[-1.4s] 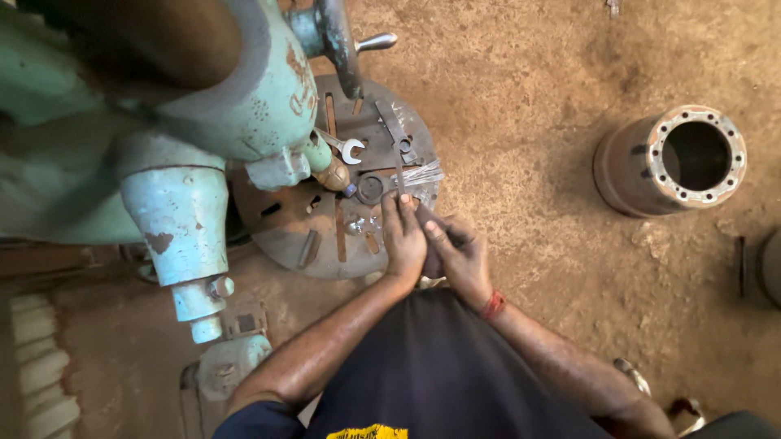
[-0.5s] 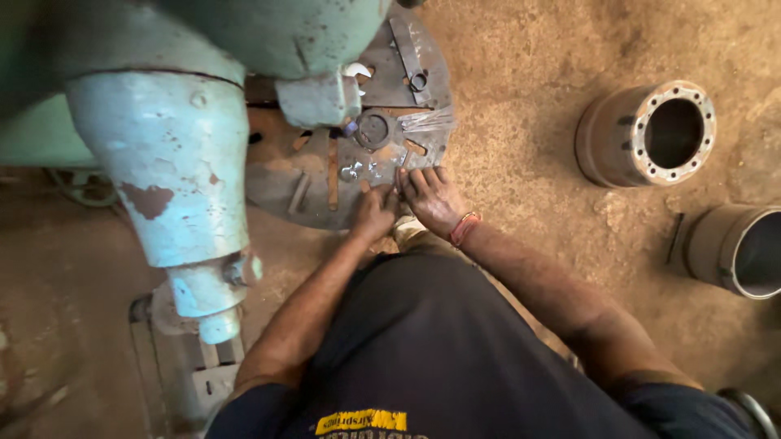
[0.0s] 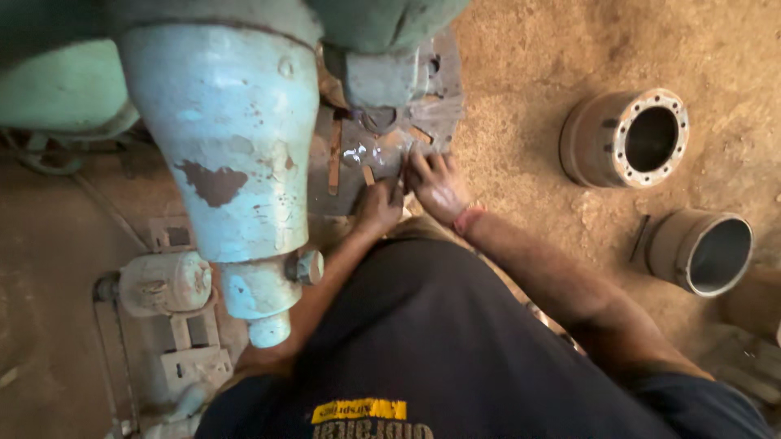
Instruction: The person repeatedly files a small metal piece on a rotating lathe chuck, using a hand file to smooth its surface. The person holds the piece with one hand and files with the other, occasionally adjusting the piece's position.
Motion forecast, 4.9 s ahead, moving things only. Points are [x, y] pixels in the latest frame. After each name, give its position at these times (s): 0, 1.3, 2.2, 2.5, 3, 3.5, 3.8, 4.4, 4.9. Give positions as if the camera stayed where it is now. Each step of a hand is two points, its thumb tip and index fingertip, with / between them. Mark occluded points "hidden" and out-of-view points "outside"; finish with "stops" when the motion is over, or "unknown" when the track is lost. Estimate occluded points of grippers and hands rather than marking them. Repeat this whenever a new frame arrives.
folded dark sandpaper: [415, 168] [416, 174] [416, 182] [419, 186] [416, 178] [421, 166] [420, 172] [421, 166] [420, 175]
right hand: [414, 181]/[407, 158] [420, 182]/[413, 155] [420, 186]/[416, 159] [416, 191]/[413, 166] [412, 193]/[415, 165] [418, 182]/[421, 164] [418, 186]/[422, 164] [421, 181]/[423, 168] [416, 194]/[417, 180]

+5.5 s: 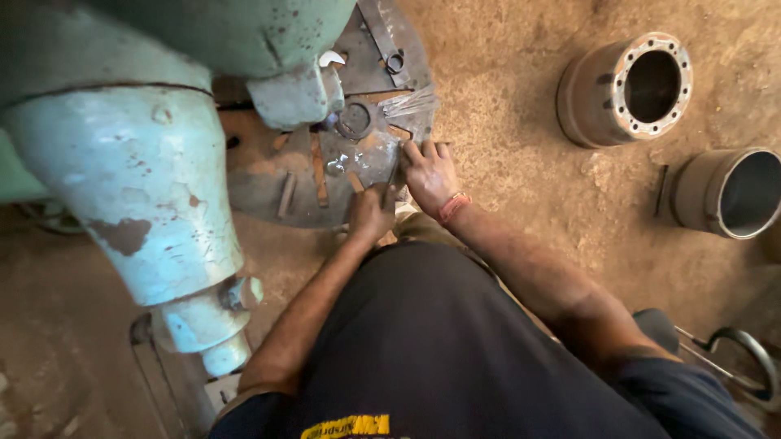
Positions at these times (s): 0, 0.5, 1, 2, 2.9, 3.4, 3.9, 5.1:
thin flat metal strip: [394, 172] [394, 171] [377, 173] [387, 188] [390, 187] [390, 182] [386, 190] [387, 178]
folded dark sandpaper: [408, 160] [408, 167] [443, 168] [407, 182] [409, 177] [416, 147] [412, 171] [424, 153]
left hand: [393, 187]/[390, 192] [392, 189]/[389, 192] [373, 183]/[374, 194] [388, 195]/[386, 194] [392, 192]/[388, 194] [389, 192]/[387, 196] stops
right hand: [408, 180]/[404, 163] [411, 180]/[407, 171] [434, 165]/[434, 159] [403, 197]/[398, 173] [405, 189]/[400, 170] [403, 182]/[397, 158] [407, 202]/[389, 177] [410, 181]/[403, 154]

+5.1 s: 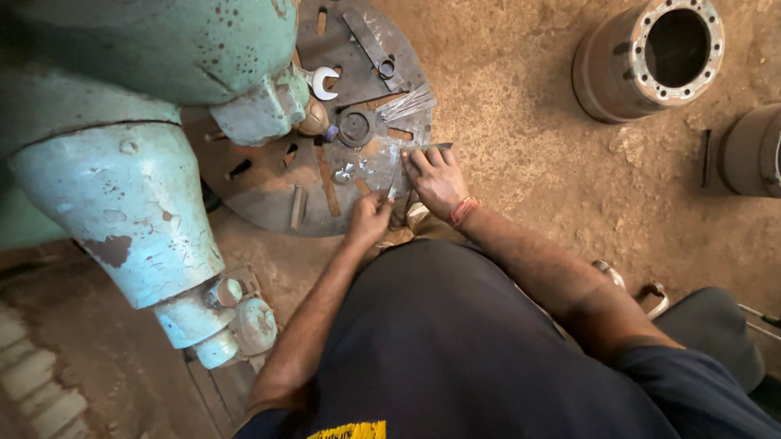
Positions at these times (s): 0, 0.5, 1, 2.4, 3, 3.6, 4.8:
thin flat metal strip: [395, 180] [396, 179] [392, 168] [390, 185] [391, 184] [393, 179] [407, 168]
folded dark sandpaper: [426, 151] [421, 172] [423, 130] [410, 183] [418, 168] [424, 151] [413, 187]
left hand: [394, 196]/[396, 197] [392, 198]/[394, 203] [390, 191]/[395, 194] [377, 212]/[377, 208] [377, 207]/[378, 205] [377, 209]/[378, 207] [391, 199]/[395, 178]
right hand: [416, 181]/[405, 155] [411, 204]/[395, 178] [423, 146]/[412, 129] [401, 211]/[388, 188] [409, 193]/[402, 176] [407, 185]/[401, 171] [414, 208]/[411, 203]

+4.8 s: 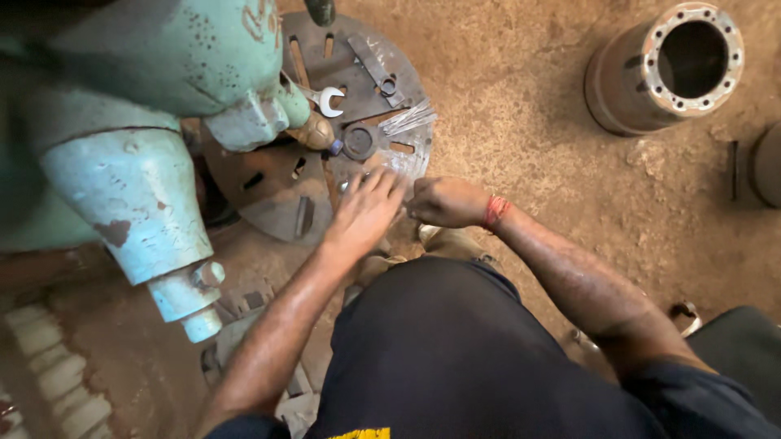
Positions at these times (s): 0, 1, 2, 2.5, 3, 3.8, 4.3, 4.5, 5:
thin flat metal strip: [408, 179] [397, 189] [400, 195] [403, 168] [404, 183] [405, 186] [404, 188] [404, 182] [404, 189]
folded dark sandpaper: [415, 199] [414, 180] [424, 181] [458, 177] [416, 169] [423, 162] [415, 176] [427, 153] [420, 170]
left hand: [392, 209]/[397, 189] [382, 215]/[382, 215] [386, 220]/[386, 219] [393, 186]/[387, 192] [395, 210]/[393, 205] [397, 211]/[396, 210] [394, 208]/[393, 204] [391, 210]/[391, 209] [390, 213]/[390, 211]
right hand: [417, 218]/[414, 214] [407, 198]/[403, 186] [413, 204]/[399, 186] [452, 177]/[454, 171] [413, 190]/[402, 166] [417, 187]/[402, 170] [415, 194]/[402, 179] [416, 188]/[403, 170] [417, 191]/[402, 172]

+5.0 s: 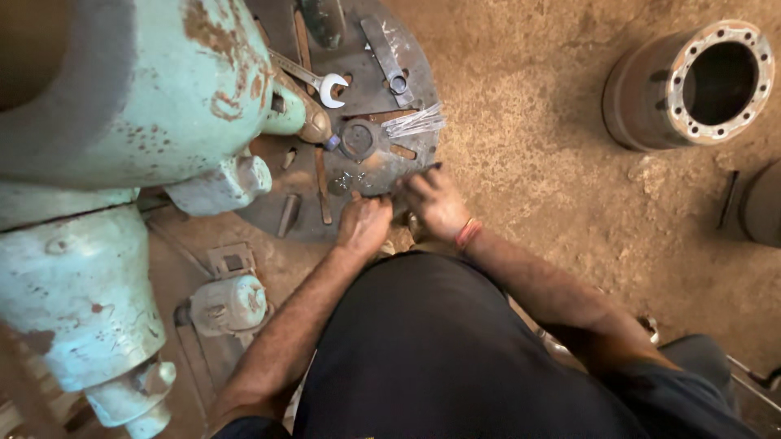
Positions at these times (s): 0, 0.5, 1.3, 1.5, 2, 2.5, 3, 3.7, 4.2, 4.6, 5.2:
thin flat metal strip: [399, 188] [402, 179] [421, 119] [424, 117] [425, 109] [425, 127] [403, 190] [400, 190] [395, 189] [402, 198] [397, 201]
folded dark sandpaper: [419, 176] [433, 157] [471, 189] [476, 183] [483, 175] [494, 159] [433, 188] [430, 191] [423, 231] [424, 188] [425, 176]
left hand: [381, 211]/[382, 208] [385, 206]/[387, 200] [407, 137]/[418, 147] [414, 143]/[422, 143] [425, 140]/[432, 136] [420, 157]/[430, 160] [393, 206]/[400, 213] [391, 210]/[384, 218] [384, 203]/[379, 210] [387, 214]/[383, 217] [382, 224]/[384, 224]
right hand: [412, 197]/[400, 176] [430, 174]/[421, 158] [466, 190]/[463, 179] [473, 184]/[469, 174] [481, 178]/[477, 168] [483, 163]/[483, 145] [429, 196]/[425, 178] [421, 195]/[419, 180] [422, 248]/[407, 222] [424, 207]/[419, 181] [419, 210]/[405, 184]

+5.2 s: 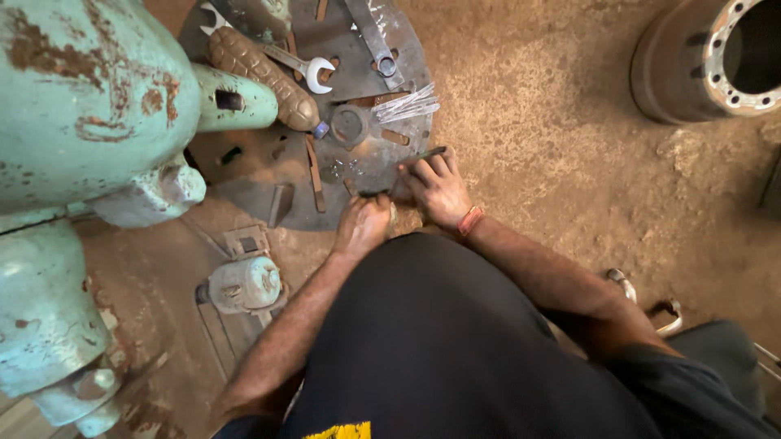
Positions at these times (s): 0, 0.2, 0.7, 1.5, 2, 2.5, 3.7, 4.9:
thin flat metal strip: [395, 187] [393, 191] [393, 186] [399, 188] [397, 191] [396, 194] [428, 175] [400, 193]
folded dark sandpaper: [421, 161] [415, 172] [412, 169] [431, 154] [418, 171] [416, 178] [458, 220] [422, 183]
left hand: [380, 210]/[381, 210] [379, 209]/[380, 205] [378, 209]/[378, 207] [377, 211]/[377, 211] [382, 211]/[380, 208] [380, 210]/[379, 213] [427, 183]/[428, 170] [392, 194]/[396, 206]
right hand: [415, 196]/[400, 169] [410, 198]/[391, 179] [410, 191]/[392, 173] [417, 194]/[405, 165] [414, 204]/[396, 178] [416, 203]/[399, 187] [446, 213]/[439, 211] [420, 198]/[404, 178]

